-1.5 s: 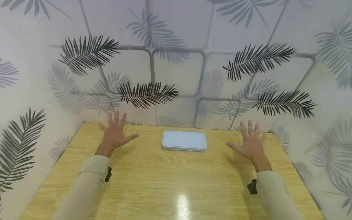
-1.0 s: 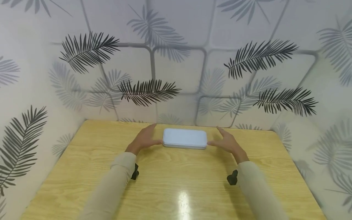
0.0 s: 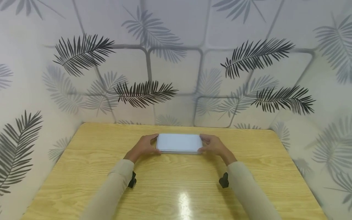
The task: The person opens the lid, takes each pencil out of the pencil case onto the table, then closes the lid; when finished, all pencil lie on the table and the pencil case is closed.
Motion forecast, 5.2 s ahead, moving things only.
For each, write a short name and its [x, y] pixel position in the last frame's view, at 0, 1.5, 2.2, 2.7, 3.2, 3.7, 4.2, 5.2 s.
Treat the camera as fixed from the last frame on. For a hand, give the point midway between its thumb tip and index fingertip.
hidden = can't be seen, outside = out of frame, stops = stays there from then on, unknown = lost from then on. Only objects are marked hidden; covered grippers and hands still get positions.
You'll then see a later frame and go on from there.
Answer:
light blue pencil case: [179, 144] [167, 159] [166, 159] [166, 159] [166, 158] [167, 155] [168, 150] [168, 152]
left hand: [163, 140] [151, 155] [151, 154] [151, 154] [152, 153] [151, 149] [150, 148] unknown
right hand: [198, 140] [180, 153] [167, 159] [166, 158] [168, 158] [181, 137] [183, 140] [177, 151]

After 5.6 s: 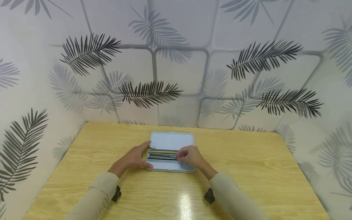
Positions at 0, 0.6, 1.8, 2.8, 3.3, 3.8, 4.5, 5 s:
black pencil: [168, 158] [168, 158] [209, 150] [211, 156] stops
black pencil: hidden hidden hidden hidden hidden [168, 157] [169, 158] [176, 147]
right hand: [178, 155] [178, 154] [207, 148] [210, 155] [191, 150] [180, 153] [178, 155] [182, 148]

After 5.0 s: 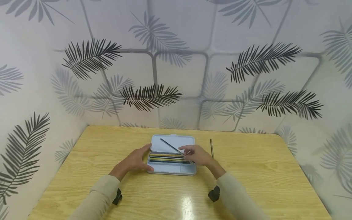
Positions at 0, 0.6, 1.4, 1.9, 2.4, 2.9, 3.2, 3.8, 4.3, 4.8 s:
black pencil: [177, 150] [202, 147] [220, 154] [220, 158] stops
black pencil: hidden hidden hidden hidden hidden hidden hidden [169, 158] [169, 158] [172, 151]
right hand: [182, 151] [202, 147] [218, 151] [217, 156] [216, 152] [189, 152] [182, 156] [179, 158] [178, 159] [181, 151]

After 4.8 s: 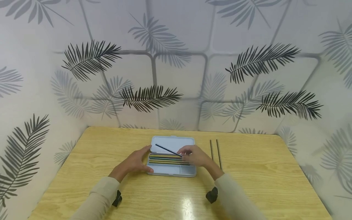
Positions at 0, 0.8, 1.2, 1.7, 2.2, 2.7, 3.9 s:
black pencil: [172, 152] [214, 150] [224, 154] [227, 159] stops
right hand: [181, 152] [212, 148] [221, 152] [224, 157] [219, 150] [187, 152] [177, 154]

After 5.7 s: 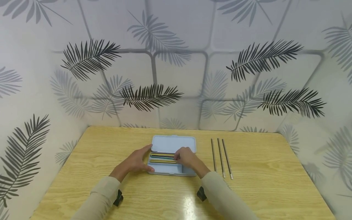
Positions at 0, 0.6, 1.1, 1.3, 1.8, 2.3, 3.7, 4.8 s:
yellow pencil: [168, 156] [168, 156] [171, 152] [180, 147] [212, 147] [230, 156] [234, 161] [234, 161]
right hand: [177, 157] [177, 157] [180, 150] [187, 147] [211, 143] [226, 150] [200, 148] [178, 158]

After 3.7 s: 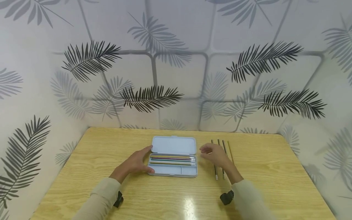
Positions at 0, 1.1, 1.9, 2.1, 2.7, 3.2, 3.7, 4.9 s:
yellow pencil: hidden [167, 163] [168, 163] [169, 160] [194, 146] [216, 148] [232, 154] [240, 162]
right hand: [200, 149] [178, 159] [177, 159] [177, 157] [197, 146] [213, 143] [228, 148] [236, 156]

